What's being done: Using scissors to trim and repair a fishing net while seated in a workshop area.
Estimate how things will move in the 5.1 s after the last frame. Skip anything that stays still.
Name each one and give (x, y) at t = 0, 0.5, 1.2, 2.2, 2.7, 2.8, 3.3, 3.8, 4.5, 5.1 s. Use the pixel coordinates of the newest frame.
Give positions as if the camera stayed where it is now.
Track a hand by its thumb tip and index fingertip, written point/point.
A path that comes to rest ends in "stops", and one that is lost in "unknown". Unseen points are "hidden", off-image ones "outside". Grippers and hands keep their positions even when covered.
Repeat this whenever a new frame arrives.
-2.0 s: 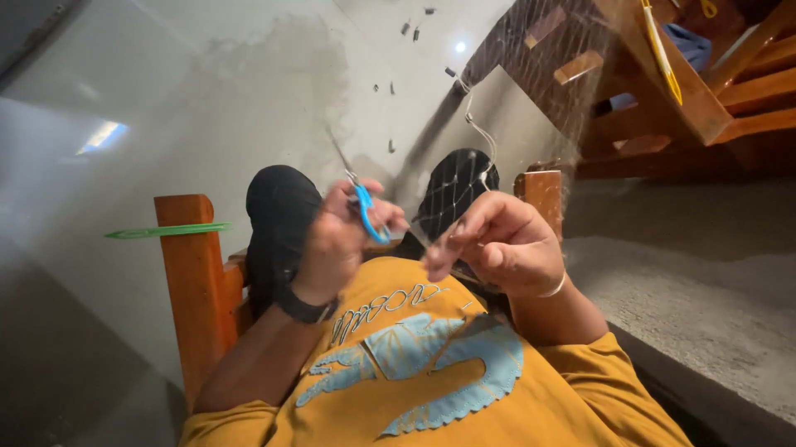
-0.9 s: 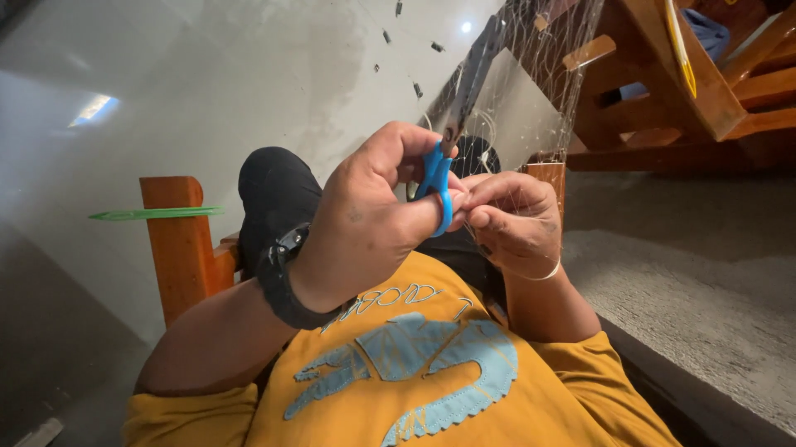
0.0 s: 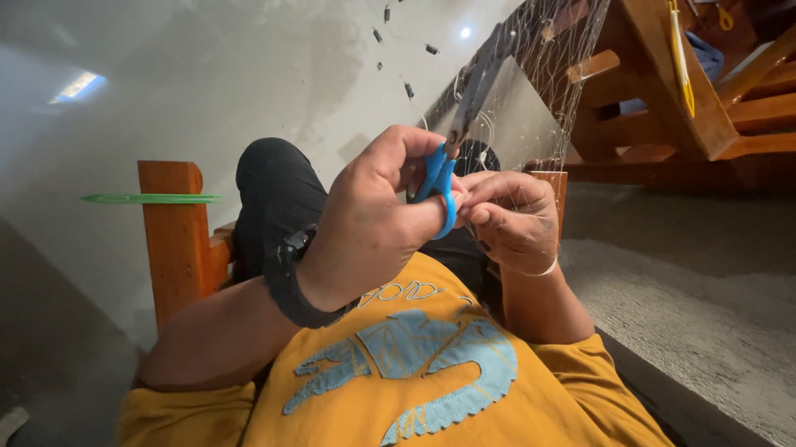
blue-handled scissors: (454, 140) (421, 151) (411, 201) (434, 215) (444, 214) (443, 216) (434, 197) (435, 197) (430, 192) (420, 194)
fishing net with small weights: (512, 106) (498, 107) (518, 111) (536, 116) (539, 114) (539, 114) (536, 115) (542, 117) (544, 117) (532, 115)
left hand: (461, 195)/(447, 155) (436, 201)/(423, 164) (381, 211)/(408, 182) (391, 212)/(424, 194) (411, 210)/(437, 195) (406, 217)/(437, 198) (396, 198)/(424, 178) (397, 200)/(424, 181) (422, 218)/(429, 190) (373, 191)/(404, 162)
right hand: (478, 214)/(471, 209) (471, 216)/(463, 210) (501, 223)/(483, 205) (521, 224)/(498, 198) (521, 227)/(498, 203) (520, 228)/(501, 207) (526, 236)/(499, 211) (527, 238)/(503, 211) (533, 241)/(503, 215) (516, 219)/(507, 213)

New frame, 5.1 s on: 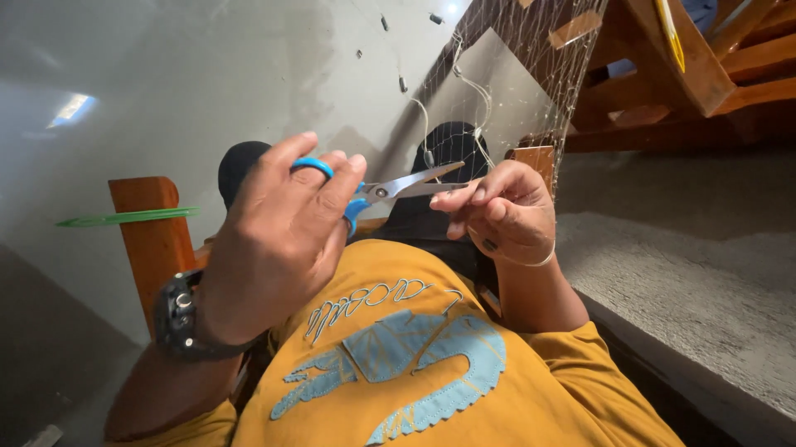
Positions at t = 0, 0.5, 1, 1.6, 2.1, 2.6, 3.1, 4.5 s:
blue-handled scissors: (379, 194) (396, 206) (398, 206) (386, 215) (434, 278) (379, 202) (387, 203) (363, 193)
left hand: (331, 195)/(356, 161) (350, 199)/(372, 176) (356, 198)/(379, 175) (345, 228)/(368, 193) (447, 329)/(438, 317) (350, 217)/(363, 181) (330, 199)/(361, 171) (316, 200)/(343, 171)
right hand: (492, 207)/(482, 202) (485, 214)/(477, 212) (483, 220)/(473, 214) (479, 214)/(465, 208) (481, 220)/(456, 190) (484, 220)/(461, 203) (488, 229)/(455, 208) (511, 222)/(478, 209)

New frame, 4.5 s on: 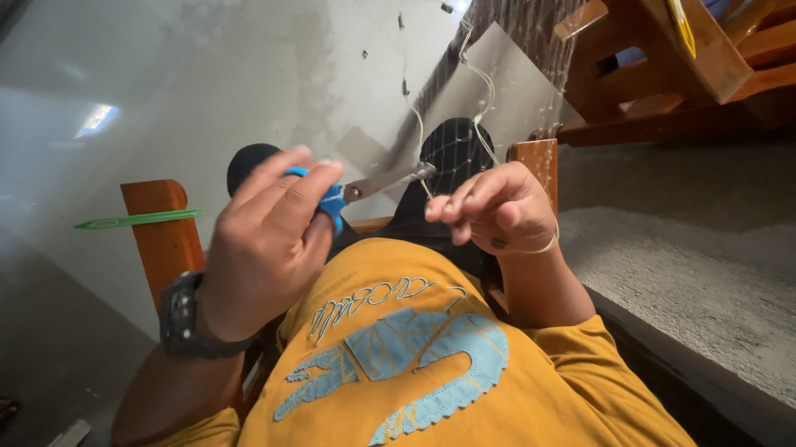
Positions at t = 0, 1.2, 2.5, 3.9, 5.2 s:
blue-handled scissors: (354, 191) (415, 226) (449, 211) (304, 206) (249, 188)
fishing net with small weights: (491, 93) (515, 86) (511, 92) (473, 102) (486, 120)
left hand: (309, 199)/(333, 169) (387, 251)/(413, 213) (401, 205)/(439, 173) (326, 243)/(336, 215) (265, 212)/(280, 195)
right hand: (504, 217)/(470, 204) (578, 217)/(540, 168) (573, 241)/(530, 221) (578, 172)/(538, 134) (582, 117)/(595, 95)

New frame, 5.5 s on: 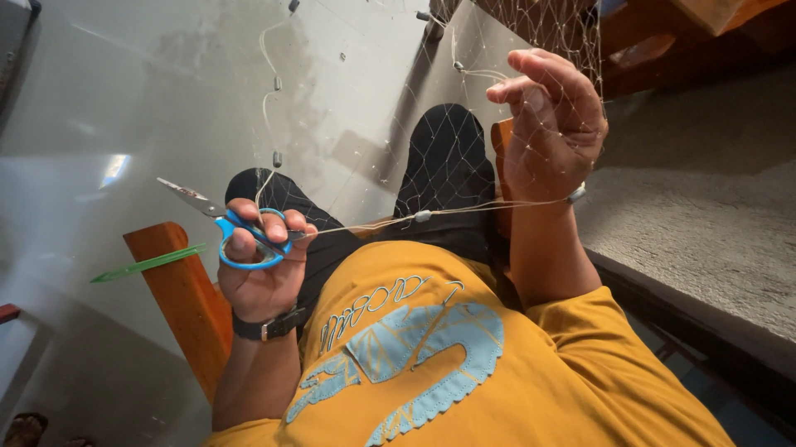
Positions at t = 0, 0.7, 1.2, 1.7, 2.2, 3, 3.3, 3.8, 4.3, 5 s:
blue-handled scissors: (223, 216) (230, 202) (218, 195) (167, 186) (204, 159) (392, 214) (388, 211) (391, 217) (394, 218) (399, 230)
fishing net with small weights: (433, 112) (424, 113) (419, 108) (406, 104) (435, 117) (447, 126) (444, 125) (449, 126) (444, 130) (455, 130)
left hand: (243, 236)/(253, 218) (245, 214)/(255, 200) (225, 207)/(241, 191) (175, 192)/(186, 174) (233, 159)/(234, 149) (372, 215)/(368, 182) (370, 215)/(369, 178) (377, 220)/(368, 182) (377, 218)/(375, 183) (381, 241)/(380, 198)
right hand: (527, 91)/(531, 64) (499, 105)/(499, 85) (499, 114)/(487, 95) (559, 108)/(518, 86) (534, 171)/(478, 153) (535, 179)/(466, 144) (536, 182)/(464, 144) (541, 192)/(468, 157) (542, 201)/(467, 163) (537, 198)/(487, 168)

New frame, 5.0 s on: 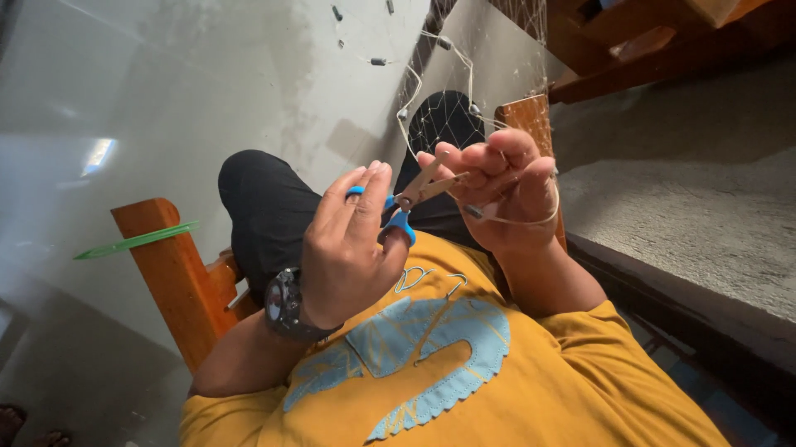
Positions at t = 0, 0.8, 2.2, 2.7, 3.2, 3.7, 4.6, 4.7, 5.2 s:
blue-handled scissors: (405, 202) (428, 207) (280, 197) (230, 200) (230, 194) (205, 193) (267, 183) (329, 184) (289, 241)
fishing net with small weights: (466, 99) (470, 101) (426, 121) (398, 122) (403, 119) (379, 120) (426, 122) (431, 121) (376, 146)
left hand: (386, 215)/(388, 167) (409, 208)/(409, 165) (307, 228)/(310, 204) (255, 226)/(263, 207) (252, 218)/(256, 196) (224, 211)/(231, 191) (318, 195)/(301, 182) (365, 218)/(362, 199) (334, 272)/(330, 248)
right hand: (548, 172)/(499, 139) (548, 193)/(486, 174) (516, 155)/(480, 107) (544, 123)/(468, 106) (544, 145)/(473, 121) (513, 204)/(464, 146) (457, 205)/(429, 169) (453, 206)/(424, 169) (396, 187)/(381, 140)

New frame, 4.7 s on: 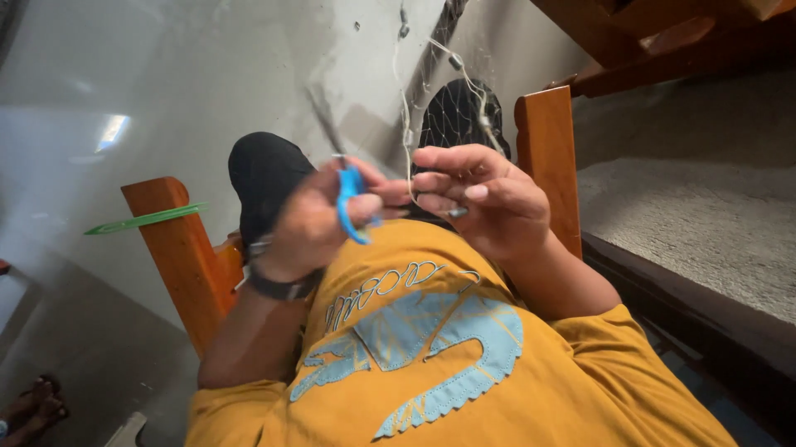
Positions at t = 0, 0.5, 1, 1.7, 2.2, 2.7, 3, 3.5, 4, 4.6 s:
blue-handled scissors: (345, 168) (301, 225) (269, 296) (343, 301) (392, 258) (403, 254) stops
fishing net with small weights: (454, 106) (395, 130) (359, 206) (416, 192) (424, 172) (428, 192) (428, 190) (432, 193) stops
left hand: (380, 205)/(377, 185) (347, 259)/(343, 234) (306, 326)/(305, 302) (342, 299)/(335, 277) (361, 269)/(367, 243) (370, 266)/(376, 243) (369, 263)/(376, 242) (370, 262)/(376, 242) (376, 272)/(374, 247) (372, 264)/(375, 246)
right hand: (471, 197)/(443, 157) (412, 174)/(400, 124) (452, 207)/(382, 245) (467, 184)/(377, 190) (473, 142)/(361, 155) (487, 174)/(369, 171) (490, 172)/(367, 168) (493, 177)/(371, 172) (490, 175)/(364, 174) (492, 181)/(365, 176)

